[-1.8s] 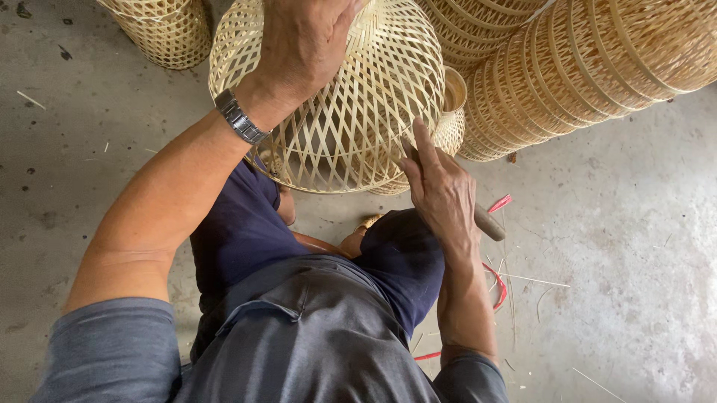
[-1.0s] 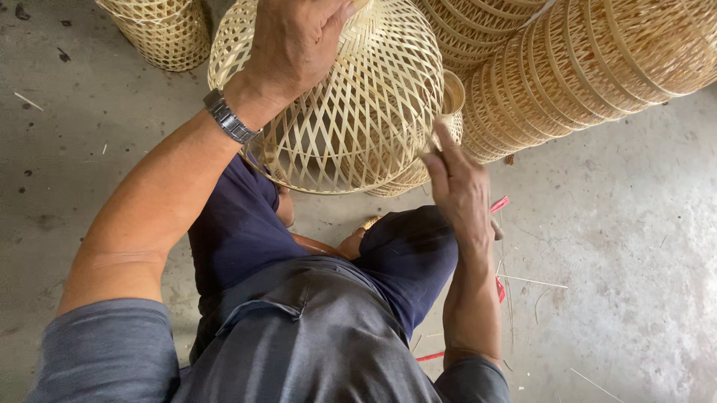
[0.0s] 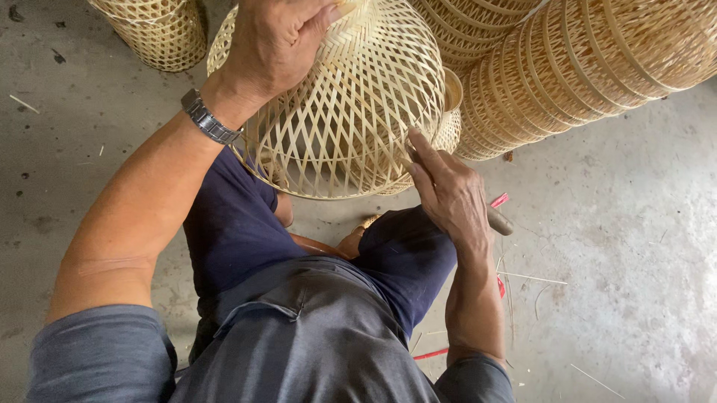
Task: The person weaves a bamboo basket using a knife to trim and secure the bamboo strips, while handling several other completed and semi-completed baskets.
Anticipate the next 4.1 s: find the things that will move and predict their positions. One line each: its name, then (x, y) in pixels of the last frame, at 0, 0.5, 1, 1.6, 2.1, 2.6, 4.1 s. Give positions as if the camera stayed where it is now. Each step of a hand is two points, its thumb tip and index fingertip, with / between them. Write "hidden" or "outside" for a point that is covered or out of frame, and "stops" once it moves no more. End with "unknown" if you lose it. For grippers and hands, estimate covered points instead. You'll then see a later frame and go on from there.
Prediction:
bell-shaped open-weave bamboo basket: (332, 92) (327, 92) (323, 91) (322, 91) (317, 88) (322, 90) (340, 91)
knife with dark wooden handle: (462, 190) (460, 190) (463, 189) (460, 188) (487, 207) (431, 201) (453, 196)
left hand: (334, 10)/(341, 8) (341, 19)/(353, 4) (341, 16)/(345, 16) (341, 14)/outside (331, 12)/outside (346, 19)/outside (349, 90)/(369, 49)
right hand: (413, 165)/(419, 131) (400, 162)/(415, 118) (399, 161)/(415, 117) (399, 160)/(401, 130) (463, 143)/(485, 119) (380, 173)/(385, 136) (420, 158)/(430, 129)

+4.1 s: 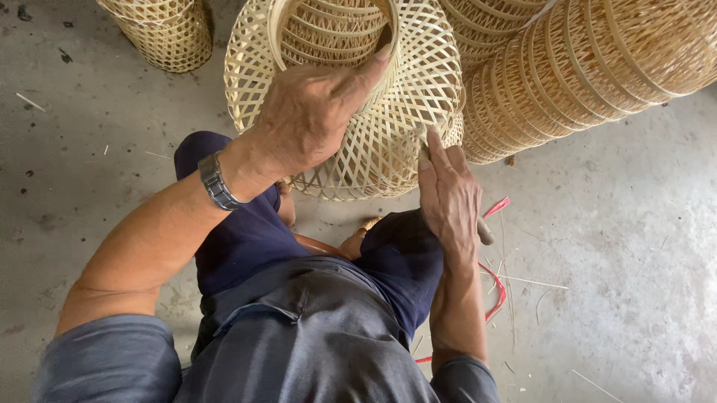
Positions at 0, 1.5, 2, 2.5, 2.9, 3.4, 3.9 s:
bell-shaped open-weave bamboo basket: (350, 90) (341, 86) (350, 79) (382, 84) (377, 90) (405, 64) (360, 82)
knife with dark wooden handle: (457, 196) (512, 209) (451, 188) (455, 193) (434, 197) (432, 198) (446, 206)
left hand: (358, 89)/(380, 48) (341, 80)/(357, 38) (342, 94)/(356, 53) (315, 97)/(318, 56) (295, 45)/(269, 5) outside outside/(306, 6)
right hand: (425, 158)/(436, 130) (510, 139)/(532, 117) (414, 143)/(430, 110) (472, 145)/(458, 157) (432, 163)/(428, 169) (419, 170)/(420, 162) (448, 160)/(443, 153)

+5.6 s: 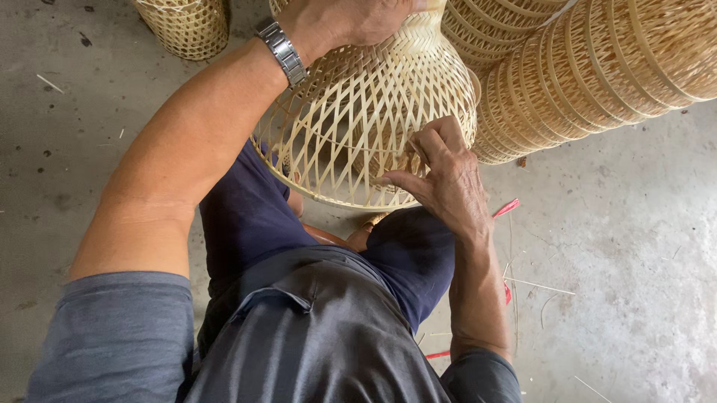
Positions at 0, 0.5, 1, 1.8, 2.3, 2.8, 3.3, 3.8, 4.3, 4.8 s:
bell-shaped open-weave bamboo basket: (364, 110) (381, 94) (363, 91) (362, 100) (373, 85) (365, 91) (356, 99) (376, 95) (362, 93) (358, 101)
knife with dark wooden handle: (431, 168) (476, 198) (453, 182) (448, 174) (438, 203) (455, 172) (457, 189) (460, 203) (461, 191) (467, 200)
left hand: (423, 1)/(406, 7) outside outside outside outside outside outside/(363, 5) (387, 9)/(356, 13) outside/(340, 14) (390, 9)/(360, 24)
right hand: (379, 184)/(413, 148) (475, 153)/(493, 139) (412, 171)/(441, 140) (404, 165)/(431, 134) (424, 163)/(430, 167) (401, 174)/(433, 133) (387, 184)/(411, 145) (450, 167)/(467, 156) (425, 179)/(450, 157) (375, 181)/(395, 146)

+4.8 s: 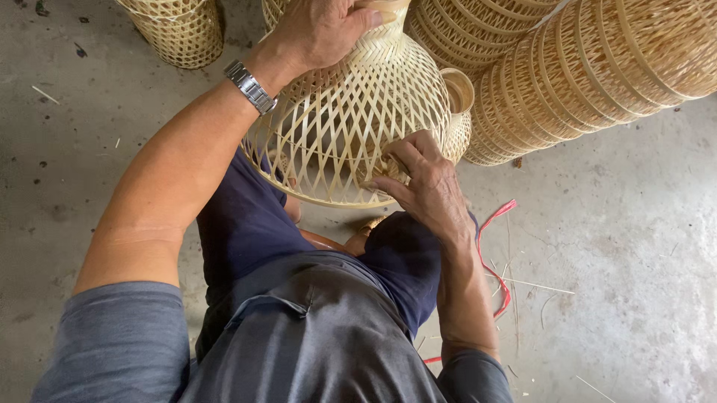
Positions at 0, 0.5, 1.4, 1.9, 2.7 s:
bell-shaped open-weave bamboo basket: (351, 107) (370, 94) (354, 98) (345, 132) (358, 125)
knife with dark wooden handle: (461, 203) (467, 210) (474, 200) (490, 173) hidden
left hand: (380, 16)/(351, 32) (340, 2)/(339, 8) (347, 2)/(338, 5) (363, 34)/(357, 39) (403, 80)/(398, 65)
right hand: (368, 186)/(388, 151) (467, 158)/(461, 164) (448, 181)/(455, 173) (462, 153)/(479, 134) (455, 134)/(456, 112)

